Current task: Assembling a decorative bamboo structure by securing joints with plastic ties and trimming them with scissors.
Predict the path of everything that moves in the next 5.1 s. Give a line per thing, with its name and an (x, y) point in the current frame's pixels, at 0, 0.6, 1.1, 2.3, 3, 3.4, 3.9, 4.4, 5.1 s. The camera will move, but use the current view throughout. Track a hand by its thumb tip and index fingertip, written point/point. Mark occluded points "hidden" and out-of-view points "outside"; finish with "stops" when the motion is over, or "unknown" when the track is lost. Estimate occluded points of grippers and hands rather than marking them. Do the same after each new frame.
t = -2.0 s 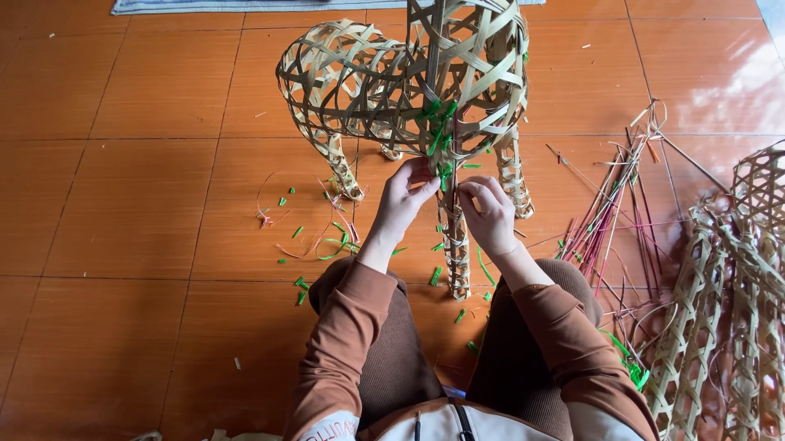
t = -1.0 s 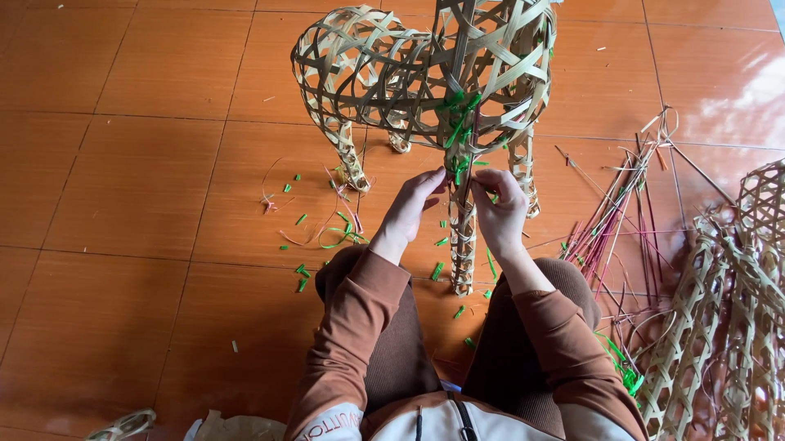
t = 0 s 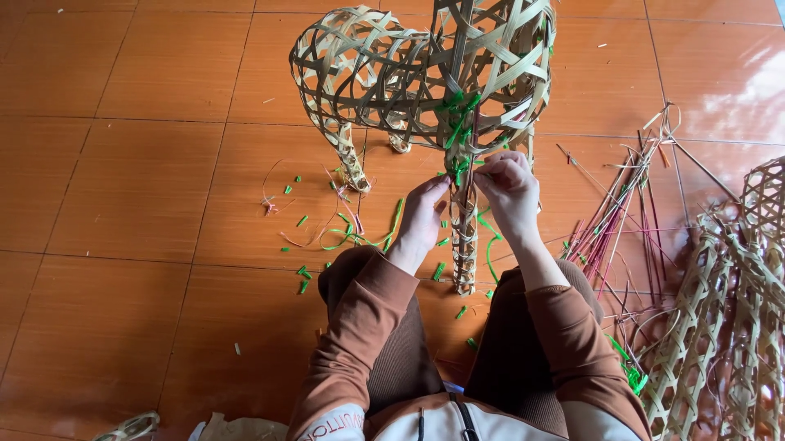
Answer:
left hand: (450, 177)/(451, 174) (451, 176)/(453, 173) (446, 176)/(442, 169) (462, 182)/(468, 157) (465, 181)/(462, 165) (461, 184)/(451, 174) (459, 186)/(456, 182) (464, 183)/(457, 175) (460, 186)/(454, 174)
right hand: (475, 176)/(481, 171) (477, 183)/(480, 174) (476, 179)/(481, 173) (479, 187)/(483, 171) (475, 186)/(479, 164) (478, 193)/(477, 184) (478, 192)/(472, 178) (481, 193)/(470, 175) (476, 199)/(467, 179)

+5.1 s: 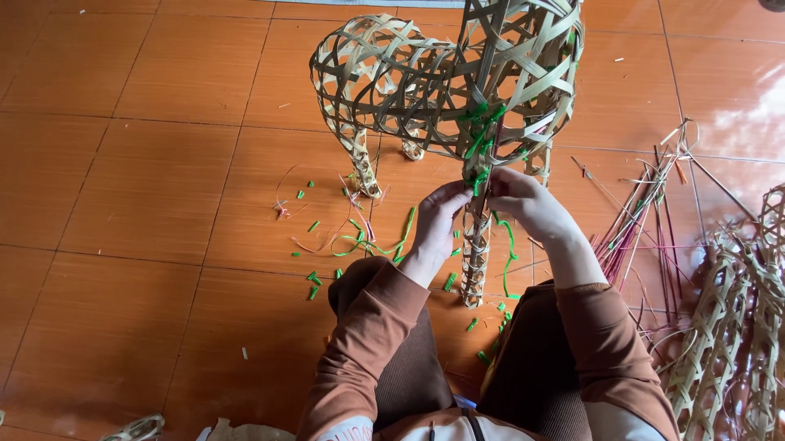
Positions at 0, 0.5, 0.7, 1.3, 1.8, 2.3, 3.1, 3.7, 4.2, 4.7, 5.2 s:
woven bamboo horse frame: (461, 93) (461, 94) (461, 95) (461, 96) (459, 96) (457, 96) (456, 97) (450, 95) (451, 99) (446, 94) (444, 94)
long green plastic tie: (510, 247) (510, 253) (510, 255) (511, 255) (510, 253) (508, 254) (508, 264) (491, 224) (470, 189) (494, 250) (489, 249)
left hand: (473, 192)/(467, 180) (470, 195)/(469, 190) (469, 196)/(467, 193) (474, 189)/(471, 186) (469, 197)/(465, 193) (463, 176)/(469, 178) (467, 183)/(466, 177) (450, 190)/(450, 177) (455, 188)/(454, 177) (435, 176)/(436, 174) (423, 170)/(429, 153)
right hand: (489, 206)/(481, 185) (484, 197)/(479, 177) (483, 194)/(480, 178) (480, 196)/(474, 176) (478, 197)/(472, 176) (479, 198)/(470, 177) (479, 197)/(474, 169) (472, 224)/(482, 206) (476, 202)/(483, 214) (473, 199)/(475, 193) (469, 199)/(470, 197)

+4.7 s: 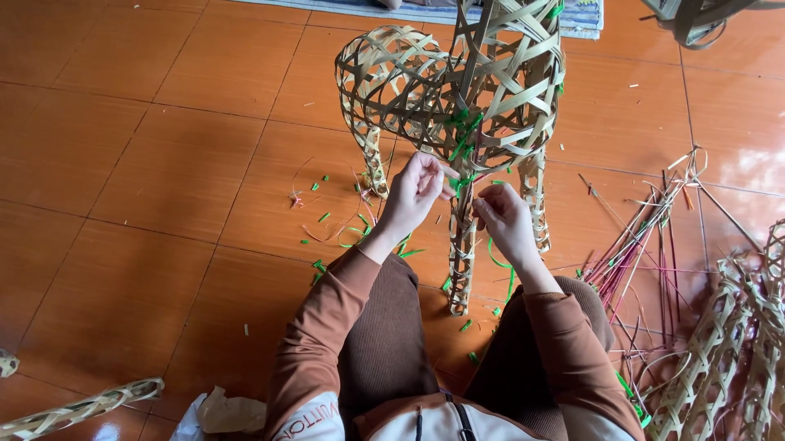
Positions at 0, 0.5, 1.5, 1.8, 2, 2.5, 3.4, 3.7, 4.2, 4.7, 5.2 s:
woven bamboo horse frame: (459, 98) (457, 98) (458, 97) (459, 99) (463, 102) (465, 105) (457, 109) (461, 109) (463, 107) (463, 112) (465, 117)
long green plastic tie: (493, 251) (488, 250) (488, 252) (498, 265) (501, 258) (470, 246) (461, 251) (463, 253) (452, 255) (458, 248) (458, 254)
left hand: (441, 175)/(442, 172) (430, 168)/(438, 153) (475, 189)/(469, 198) (472, 207)/(468, 201) (468, 205)/(472, 200) (469, 204)/(467, 198) (457, 193)/(462, 193) (459, 197)/(463, 199) (455, 207)/(441, 215) (459, 203)/(454, 217) (459, 213)/(449, 218)
right hand: (477, 201)/(480, 196) (474, 200)/(474, 199) (470, 200)/(471, 210) (479, 211)/(473, 217) (485, 202)/(475, 197) (478, 201)/(476, 201) (475, 198)/(468, 192) (477, 198)/(477, 200) (486, 199)/(486, 201) (482, 212)/(480, 220) (495, 227)/(491, 224)

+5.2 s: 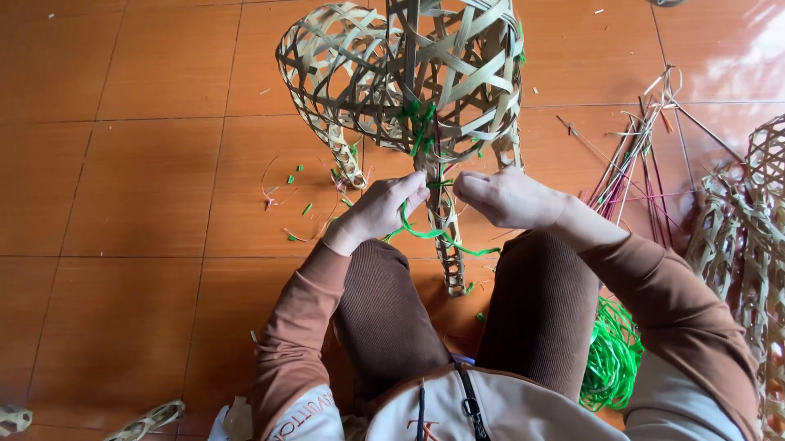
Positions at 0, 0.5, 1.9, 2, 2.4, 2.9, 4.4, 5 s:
woven bamboo horse frame: (412, 83) (408, 87) (400, 85) (397, 89) (404, 86) (397, 85) (463, 60) (462, 62)
long green plastic tie: (434, 233) (446, 219) (423, 187) (436, 249) (452, 241) (462, 179) (462, 153) (464, 156)
left hand: (427, 191)/(418, 197) (430, 201)/(432, 197) (407, 196)/(400, 178) (402, 194)/(405, 185) (408, 203)/(412, 200) (417, 213)/(399, 211) (398, 136)/(395, 137) (406, 137)/(396, 141)
right hand: (468, 195)/(464, 194) (430, 217)/(445, 219) (419, 199)/(417, 197) (418, 209)/(411, 204) (428, 202)/(417, 198) (498, 175)/(487, 182) (481, 163)/(507, 130) (480, 160)/(503, 130)

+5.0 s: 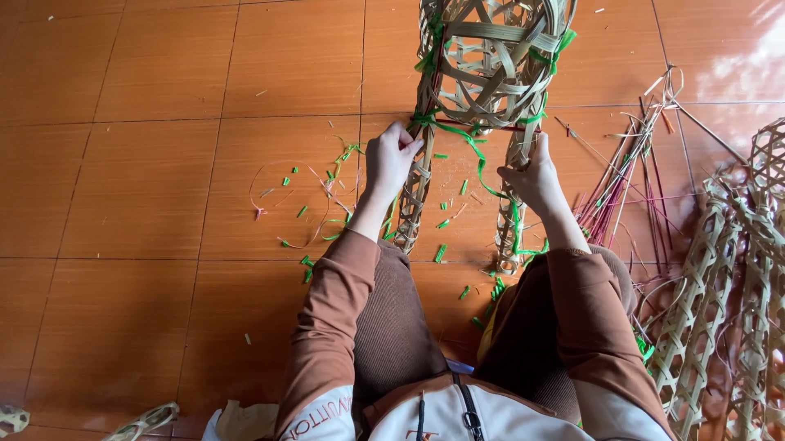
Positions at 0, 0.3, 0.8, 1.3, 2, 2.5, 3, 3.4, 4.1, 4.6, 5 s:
woven bamboo horse frame: (485, 69) (487, 71) (502, 94) (496, 65) (513, 49) (511, 47) (516, 49) (513, 41) (515, 50) (506, 51) (506, 51)
long green plastic tie: (481, 164) (483, 168) (476, 190) (463, 184) (455, 192) (451, 203) (455, 204) (449, 199) (454, 209) (459, 215) (514, 227)
red-handled scissors: hidden hidden hidden hidden hidden hidden (665, 326) (505, 219) (472, 171) (613, 263) (621, 271)
left hand: (421, 143)/(411, 146) (409, 145)/(398, 143) (444, 127)/(437, 114) (431, 131)/(426, 118) (433, 133)/(426, 125) (423, 134)/(423, 133) (436, 137)/(436, 140) (430, 138)/(435, 142) (430, 143)/(433, 147) (452, 173)/(452, 172) (508, 216)/(517, 203)
right hand: (497, 169)/(521, 139) (511, 182)/(546, 130) (545, 318)/(547, 322) (510, 302)/(521, 306) (539, 340)/(544, 334) unknown

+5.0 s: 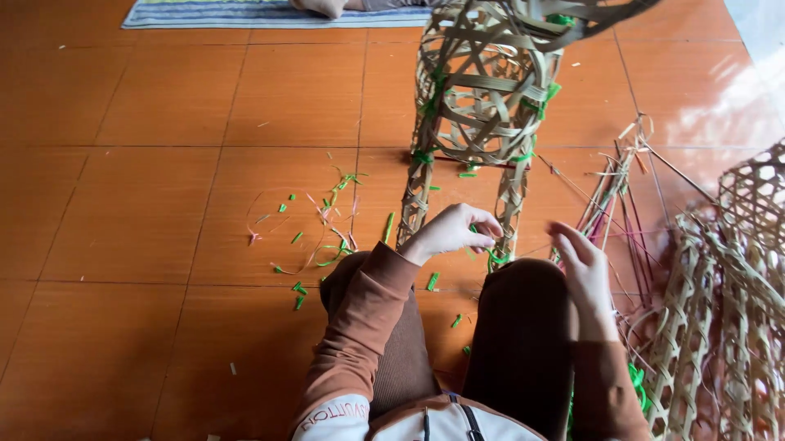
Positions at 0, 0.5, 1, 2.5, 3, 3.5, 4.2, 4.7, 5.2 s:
long green plastic tie: (495, 255) (564, 258) (688, 264) (548, 238) (528, 239) (505, 178) (517, 167) (516, 203) (511, 212)
left hand: (490, 245)/(498, 233) (483, 204)/(481, 194) (498, 184)/(498, 176) (499, 171)/(496, 170) (498, 163)/(490, 150) (497, 168)/(489, 154) (498, 170)/(489, 155) (497, 173)/(495, 170) (505, 164)/(508, 156)
right hand: (553, 244)/(547, 231) (595, 221)/(597, 219) (733, 166)/(729, 152) (529, 175)/(530, 168) (526, 168)/(529, 162) (520, 176)/(523, 171) (537, 163)/(535, 159) (527, 157)/(518, 152) (529, 171)/(539, 170)

